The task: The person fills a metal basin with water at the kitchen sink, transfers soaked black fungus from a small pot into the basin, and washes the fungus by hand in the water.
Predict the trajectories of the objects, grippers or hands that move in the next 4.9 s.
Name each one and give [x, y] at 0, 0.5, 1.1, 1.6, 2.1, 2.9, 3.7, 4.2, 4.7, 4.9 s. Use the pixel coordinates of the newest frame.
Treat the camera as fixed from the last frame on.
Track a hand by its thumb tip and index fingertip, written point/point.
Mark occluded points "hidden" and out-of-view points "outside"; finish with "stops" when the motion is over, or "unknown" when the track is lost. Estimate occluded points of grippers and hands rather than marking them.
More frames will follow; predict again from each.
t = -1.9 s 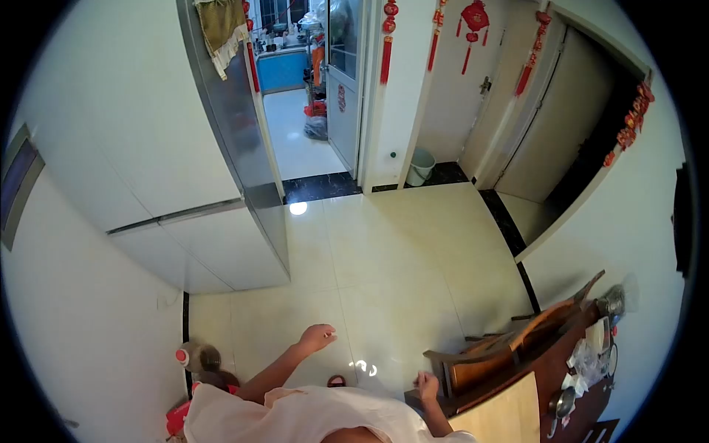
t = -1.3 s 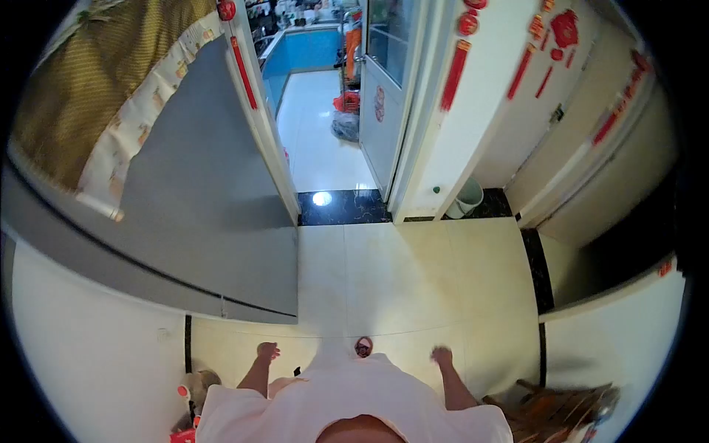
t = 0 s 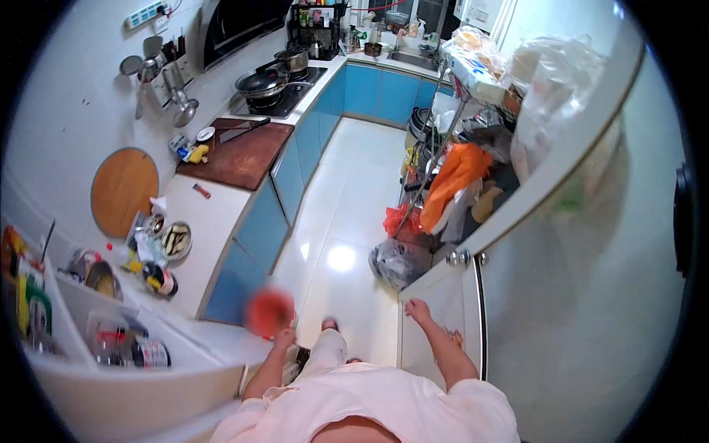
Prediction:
large steel basin: hidden hidden [429, 124] [429, 124] [429, 124] [429, 125] [420, 111] [404, 92] [402, 88] [411, 79]
round metal mesh strainer: hidden hidden [431, 120] [431, 120] [431, 120] [431, 120] [423, 114] [419, 112] [427, 128] [425, 132]
bunch of green onions: hidden hidden [431, 126] [431, 126] [431, 126] [431, 126] [424, 115] [420, 111] [430, 130] [430, 132]
left hand: [296, 332]/[294, 336] [282, 228]/[282, 232] [343, 124]/[343, 126] [356, 95]/[358, 95] [387, 75]/[387, 76] [417, 115]/[414, 117] [405, 103]/[405, 104] [392, 86]/[392, 87] [386, 79]/[386, 82] [394, 71]/[395, 74]
right hand: [407, 303]/[407, 308] [397, 271]/[401, 273] [381, 120]/[381, 124] [399, 91]/[394, 92] [414, 89]/[412, 91] [422, 122]/[421, 124] [418, 109]/[420, 112] [415, 100]/[415, 102] [422, 115]/[421, 118] [423, 108]/[423, 111]

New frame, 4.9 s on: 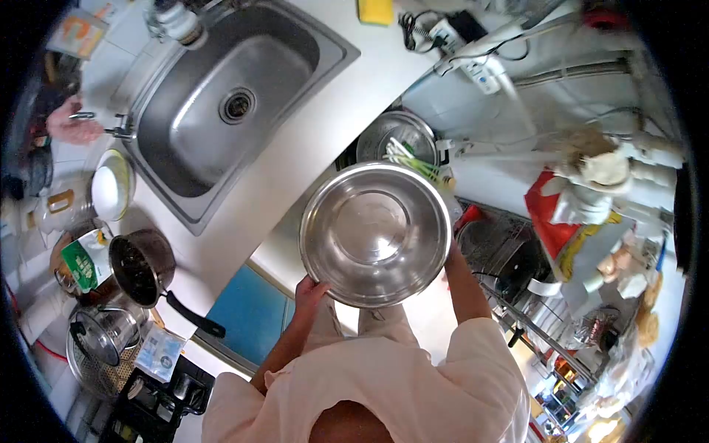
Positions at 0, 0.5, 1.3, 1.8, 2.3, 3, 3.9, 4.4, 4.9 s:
large steel basin: [376, 234] [302, 179] [206, 93] [263, 93] [214, 120] [234, 121] [242, 87] [226, 95] [227, 96]
small saucepan with black handle: [141, 267] [141, 267] [141, 267] [141, 267] [141, 267] [141, 267] [139, 272] [143, 245] [185, 109]
soaked black fungus: [134, 271] [134, 271] [134, 271] [134, 271] [134, 271] [134, 271] [136, 275] [144, 244] [193, 103]
left hand: [328, 283]/[327, 272] [264, 274]/[262, 260] [184, 166]/[185, 168] [197, 159]/[204, 155] [160, 189]/[166, 192] [121, 271]/[121, 268] [172, 310]/[173, 315] [173, 319]/[172, 320] [175, 180]/[168, 175]
right hand: [431, 216]/[428, 214] [437, 178]/[427, 172] outside [333, 55]/[332, 54] [278, 83]/[278, 72] [268, 103]/[273, 112] [285, 69]/[290, 70] [257, 79]/[273, 63] [270, 141]/[270, 130]

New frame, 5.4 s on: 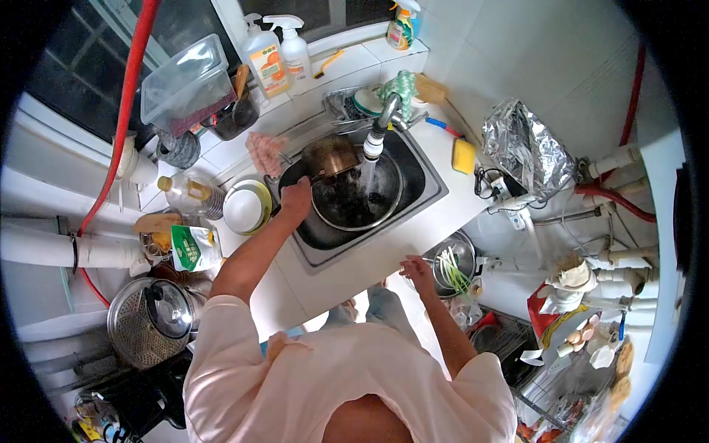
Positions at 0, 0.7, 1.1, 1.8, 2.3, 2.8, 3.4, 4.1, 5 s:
small saucepan with black handle: [331, 158] [327, 169] [321, 191] [352, 192] [374, 176] [368, 177] [314, 180] [291, 249] [244, 273]
left hand: [304, 192]/[302, 186] [307, 214]/[303, 208] [319, 251]/[313, 253] [349, 234]/[343, 238] [372, 225]/[367, 226] [354, 216]/[345, 215] [295, 236]/[289, 222] [290, 316]/[286, 315] [328, 234]/[319, 220]
right hand: [408, 263]/[406, 257] [400, 280]/[397, 277] [402, 274]/[398, 272] [401, 254]/[395, 251] [457, 222]/[448, 218] [430, 158]/[425, 159] [419, 102]/[416, 104] [409, 219]/[403, 218] [343, 209]/[340, 193]

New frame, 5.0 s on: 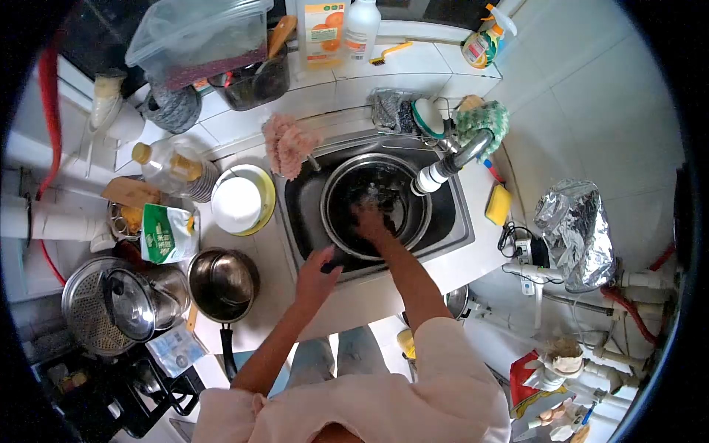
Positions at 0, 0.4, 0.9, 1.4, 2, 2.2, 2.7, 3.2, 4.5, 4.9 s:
large steel basin: [376, 206] [376, 206] [376, 206] [376, 206] [376, 206] [375, 205] [387, 208] [428, 257] [430, 277] [430, 277]
soaked black fungus: [368, 208] [369, 210] [371, 200] [367, 206] [371, 204] [373, 202] [383, 209] [424, 265] [425, 269] [431, 276]
left hand: [340, 269]/[333, 248] [359, 193]/[344, 185] [364, 197]/[368, 202] [357, 192]/[344, 183] [359, 211]/[349, 198] [327, 199]/[318, 189] [330, 195]/[322, 190] [374, 233]/[366, 228] [416, 244]/[414, 243] [428, 263]/[432, 249]
right hand: [355, 226]/[356, 206] [376, 190]/[384, 177] [369, 196]/[374, 188] [371, 187]/[381, 178] [374, 210]/[380, 199] [418, 195]/[427, 184] [443, 202]/[450, 202] [485, 261]/[487, 260] [440, 264]/[441, 254] [431, 268]/[430, 262]

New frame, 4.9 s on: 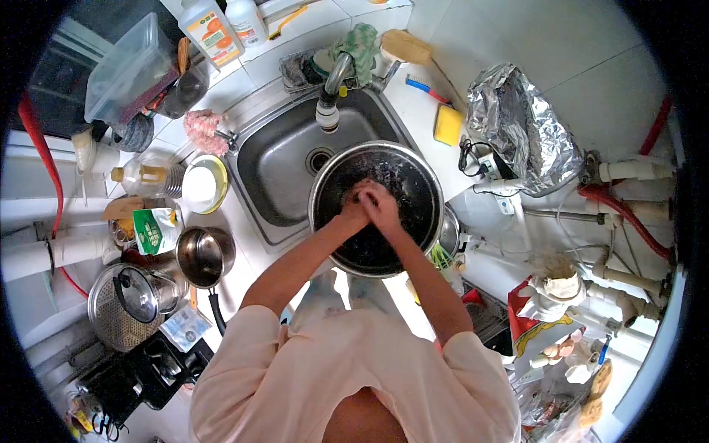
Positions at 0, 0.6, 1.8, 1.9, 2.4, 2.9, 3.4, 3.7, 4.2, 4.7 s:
soaked black fungus: [372, 207] [371, 207] [369, 216] stops
left hand: [374, 196]/[375, 182] [370, 182]/[365, 174] [366, 183]/[362, 185] [359, 182]/[353, 179] [372, 213]/[364, 202] [364, 186]/[352, 181] [362, 198]/[357, 192] [372, 206]/[364, 203] [378, 213]/[375, 221] [374, 222]/[367, 226]
right hand: [360, 197]/[358, 191] [376, 185]/[382, 177] [386, 185]/[389, 187] [389, 190]/[399, 192] [373, 213]/[381, 208] [389, 191]/[394, 198] [396, 203]/[398, 199] [386, 209]/[382, 212] [387, 212]/[386, 206] [383, 217]/[386, 218]

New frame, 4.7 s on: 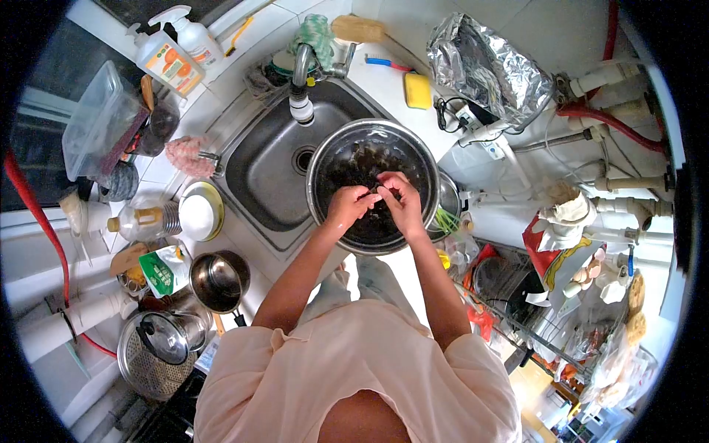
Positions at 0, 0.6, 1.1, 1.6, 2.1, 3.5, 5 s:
left hand: [374, 196]/[369, 203] [370, 182]/[358, 166] [357, 163]/[342, 156] [369, 160]/[362, 153] [352, 181]/[334, 163] [367, 198]/[356, 177] [361, 164]/[354, 164]
right hand: [381, 188]/[385, 188] [375, 181]/[386, 169] [392, 176]/[403, 162] [377, 165]/[378, 163] [396, 186]/[412, 173] [380, 196]/[391, 185] [387, 164]/[389, 164]

